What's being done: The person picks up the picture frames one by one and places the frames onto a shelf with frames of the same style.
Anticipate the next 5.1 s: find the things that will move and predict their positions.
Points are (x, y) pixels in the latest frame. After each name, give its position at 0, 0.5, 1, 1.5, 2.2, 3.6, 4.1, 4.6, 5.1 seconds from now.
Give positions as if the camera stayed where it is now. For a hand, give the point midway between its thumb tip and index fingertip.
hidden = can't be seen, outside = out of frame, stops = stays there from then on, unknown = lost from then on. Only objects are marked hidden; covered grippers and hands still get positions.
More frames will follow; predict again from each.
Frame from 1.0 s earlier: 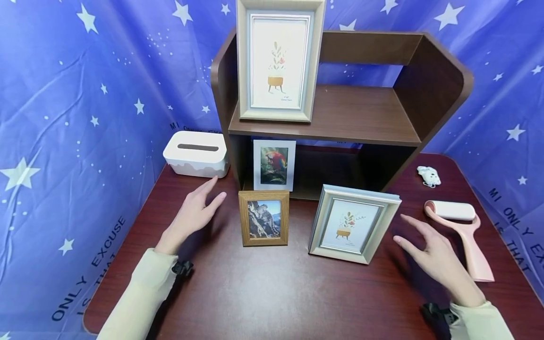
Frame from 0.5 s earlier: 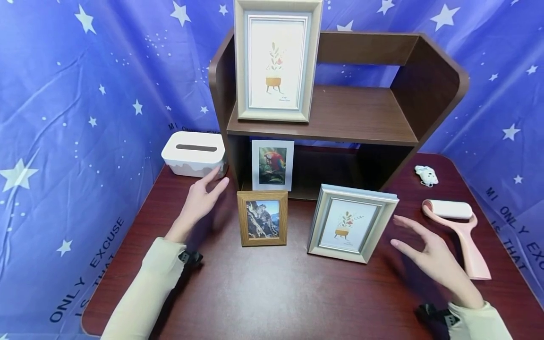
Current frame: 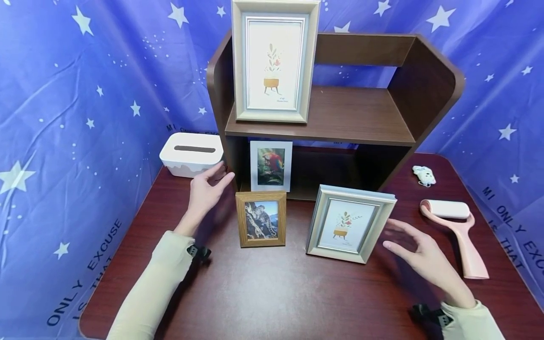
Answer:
silver picture frame with plant illustration: (348, 225) (348, 225) (348, 225) (348, 225) (348, 225) (354, 224) (365, 218) (379, 206) (397, 185)
right hand: (390, 233) (385, 234) (383, 235) (380, 234) (381, 233) (388, 232) (405, 225) (425, 216) (452, 191)

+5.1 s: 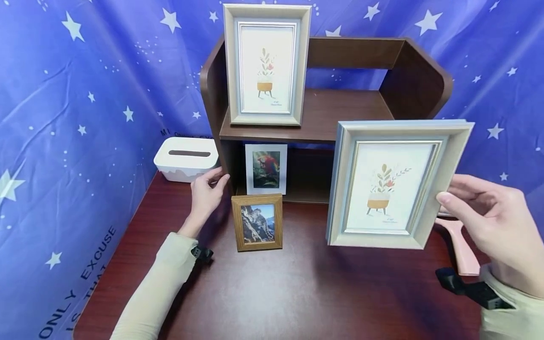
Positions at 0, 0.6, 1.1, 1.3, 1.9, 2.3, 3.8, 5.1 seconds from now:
silver picture frame with plant illustration: (391, 185) (404, 121) (397, 79) (393, 68) (372, 68) (372, 69) (365, 70) (365, 71)
right hand: (444, 189) (457, 128) (447, 85) (441, 74) (415, 68) (413, 69) (407, 69) (437, 94)

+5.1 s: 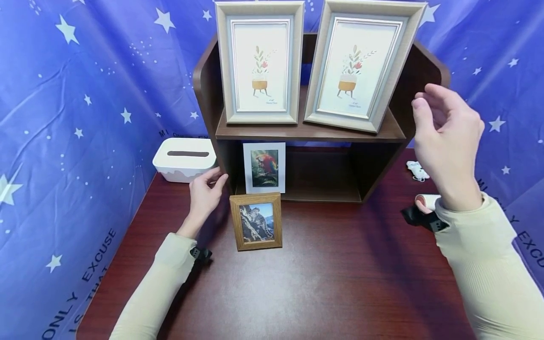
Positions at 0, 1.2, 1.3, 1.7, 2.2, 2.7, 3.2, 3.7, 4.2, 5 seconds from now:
left hand: (227, 171) (227, 171) (227, 171) (227, 171) (227, 171) (227, 171) (227, 172) (227, 175) (219, 185) (226, 206)
right hand: (426, 91) (414, 157) (412, 159) (397, 170) (389, 176) stops

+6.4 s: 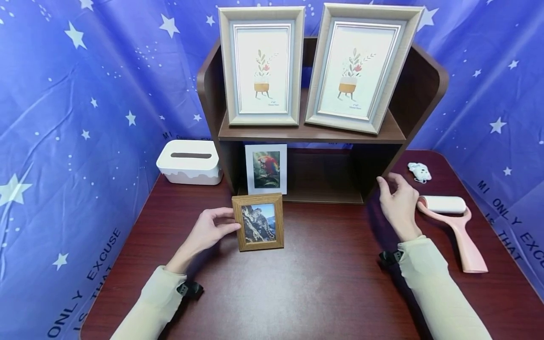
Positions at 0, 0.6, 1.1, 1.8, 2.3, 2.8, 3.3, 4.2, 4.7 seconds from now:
small wooden picture frame with mountain photo: (258, 222) (258, 222) (259, 222) (274, 216) (288, 208) (298, 199) (310, 192) (321, 181) (327, 175)
left hand: (243, 222) (244, 223) (244, 222) (259, 214) (273, 204) (283, 194) (295, 187) (308, 176) (313, 172)

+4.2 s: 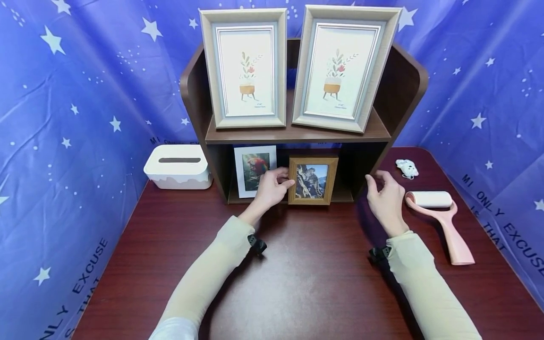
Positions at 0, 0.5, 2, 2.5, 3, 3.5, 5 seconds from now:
small wooden picture frame with mountain photo: (311, 181) (316, 175) (318, 172) stops
left hand: (297, 176) (303, 172) (304, 167) (305, 165) (305, 165) (304, 163) (277, 185)

